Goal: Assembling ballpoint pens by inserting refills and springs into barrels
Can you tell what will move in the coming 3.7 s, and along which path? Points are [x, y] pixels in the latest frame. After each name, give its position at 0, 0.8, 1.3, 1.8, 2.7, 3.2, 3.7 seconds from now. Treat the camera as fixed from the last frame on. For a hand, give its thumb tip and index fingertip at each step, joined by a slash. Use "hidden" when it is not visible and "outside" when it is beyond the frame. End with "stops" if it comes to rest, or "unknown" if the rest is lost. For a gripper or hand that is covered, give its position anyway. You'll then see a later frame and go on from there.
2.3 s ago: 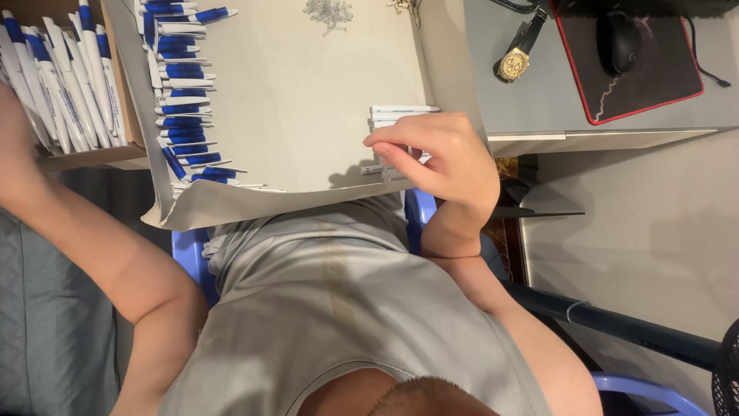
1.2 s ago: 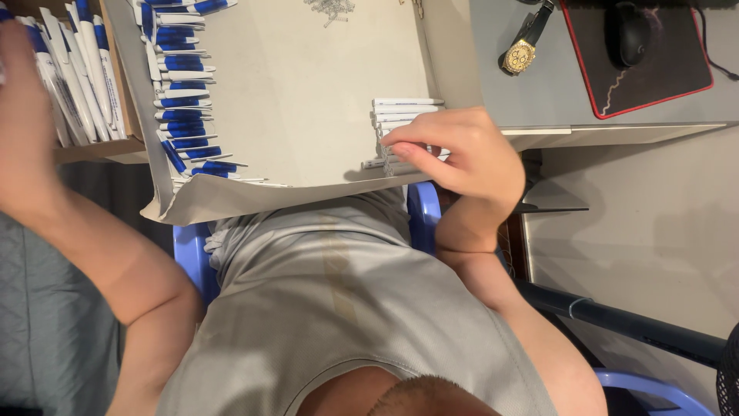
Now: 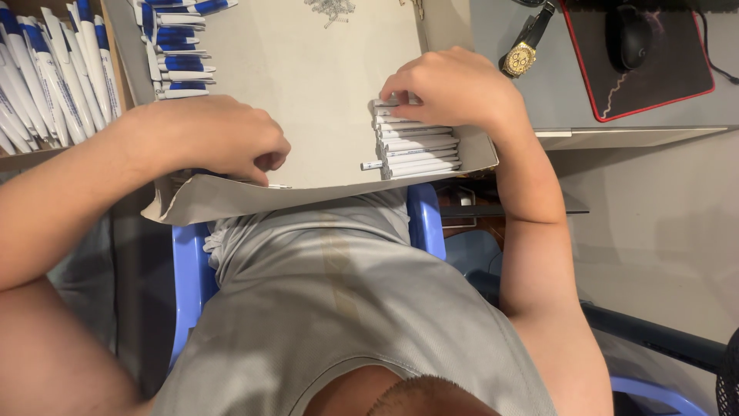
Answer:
thin white ink refill: [275, 186] [275, 186] [275, 189] [275, 173] [328, 45] [332, 40] [339, 36]
white pen barrel: [388, 102] [388, 102] [388, 102] [391, 104] [404, 97] stops
left hand: [258, 182]/[252, 173] [243, 170]/[242, 188] [247, 173]/[245, 187] [256, 170]/[242, 174] [309, 26]/[299, 26] [301, 40]/[296, 43] [307, 39]/[303, 41]
right hand: [397, 109]/[395, 106] [409, 102]/[406, 110] [407, 105]/[404, 110] [409, 105]/[412, 113] [409, 103]/[405, 94] [406, 105]/[404, 98] [405, 104]/[404, 101]

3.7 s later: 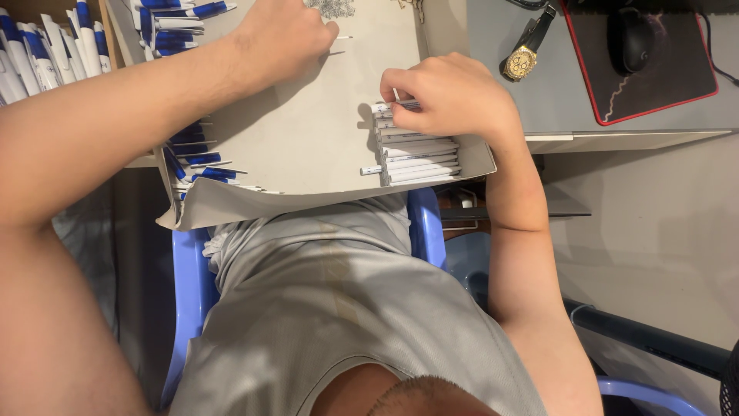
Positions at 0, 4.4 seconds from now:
thin white ink refill: [339, 38] [326, 27]
white pen barrel: [402, 103] [373, 8]
left hand: [307, 42]/[303, 44] [319, 30]/[307, 12]
right hand: [405, 107]/[404, 104] [346, 30]/[352, 34]

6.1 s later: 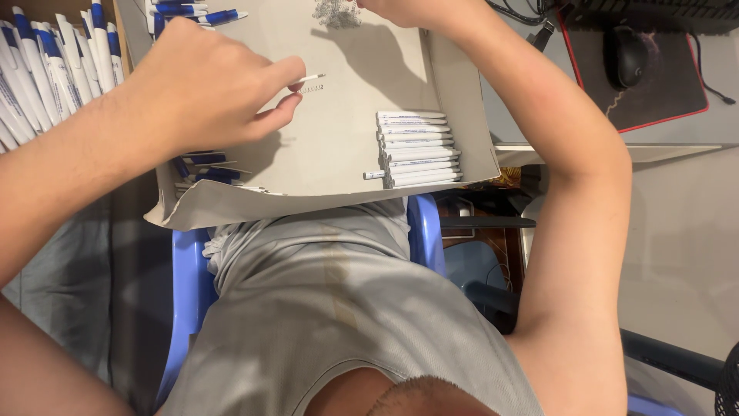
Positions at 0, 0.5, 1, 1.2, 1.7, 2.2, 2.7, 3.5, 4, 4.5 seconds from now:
thin white ink refill: [307, 79] [306, 84] [302, 76] [308, 86] [312, 113] [326, 101] [327, 104] [315, 132] [307, 127] [322, 123]
white pen barrel: hidden hidden [341, 7] [357, 50] [363, 104] [401, 80] [415, 88] [394, 109] [371, 116] [374, 122]
small metal spring: [312, 88] [311, 94] [309, 88] [316, 98] [326, 117] [352, 96] [358, 104] [340, 125] [324, 125] [329, 123]
left hand: [286, 87]/[264, 83] [287, 94]/[265, 85] [288, 87]/[261, 79] [293, 98]/[270, 92] [300, 112]/[278, 111] [300, 89]/[306, 99] [313, 96]/[308, 103] [329, 128]/[306, 122] [302, 117]/[279, 127] [307, 107]/[280, 124]

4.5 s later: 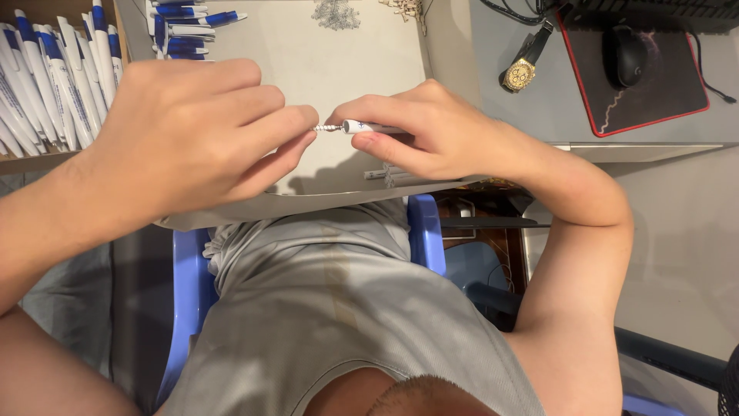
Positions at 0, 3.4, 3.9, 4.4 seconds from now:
white pen barrel: [372, 127] [316, 168] [314, 170] [313, 173]
left hand: [307, 113]/[280, 129] [287, 132]/[280, 154] [281, 133]/[278, 156] [289, 139]/[279, 158]

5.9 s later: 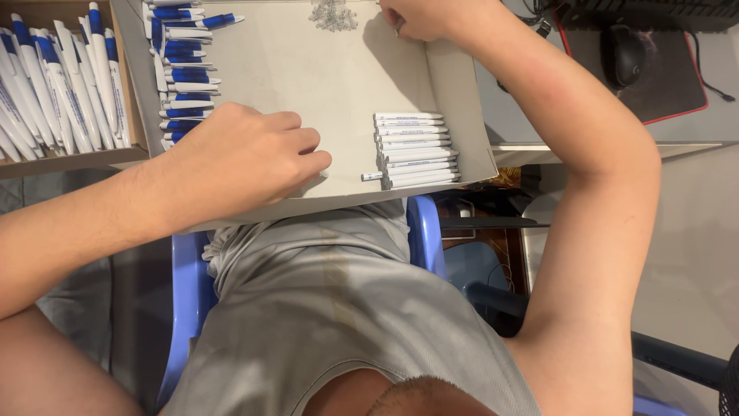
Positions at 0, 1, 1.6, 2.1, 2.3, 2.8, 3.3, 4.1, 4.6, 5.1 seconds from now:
white pen barrel: [319, 173] [321, 172] [319, 164] [318, 165] [319, 165] [316, 161] hidden hidden hidden [351, 155]
left hand: [296, 149]/[282, 167] [307, 152]/[283, 167] [319, 165]/[297, 164] [326, 172]/[302, 173] [322, 174]/[302, 173] [324, 176]/[307, 164] [255, 135]/[244, 123] [182, 118]/[199, 131] [156, 107]/[176, 120] [198, 108]/[194, 102]
right hand: [411, 33]/[401, 28] [428, 19]/[419, 32] [343, 81]/[346, 77] [341, 165]/[340, 168] [336, 164]/[339, 168] [332, 163]/[331, 163] [331, 152]/[318, 145] [328, 158]/[328, 151] [331, 156]/[331, 153] [363, 134]/[358, 133]

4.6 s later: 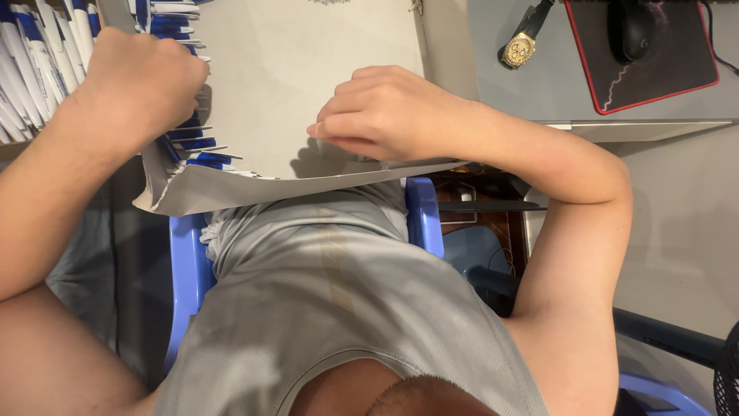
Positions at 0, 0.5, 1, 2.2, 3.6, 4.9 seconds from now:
white pen barrel: hidden [342, 133] [358, 89] [370, 123] stops
blue and white pen top: hidden hidden [185, 64] [303, 131] [311, 122] [315, 121]
left hand: [145, 88]/[167, 101] [188, 89]/[184, 83] [195, 63]/[190, 44] [317, 130]/[318, 114] [324, 125]/[323, 112] [325, 126]/[323, 113]
right hand: [323, 136]/[324, 132] [355, 111]/[349, 110] [398, 80]/[401, 79] [347, 105]/[334, 104] [346, 111]/[332, 101] [338, 121]/[332, 101]

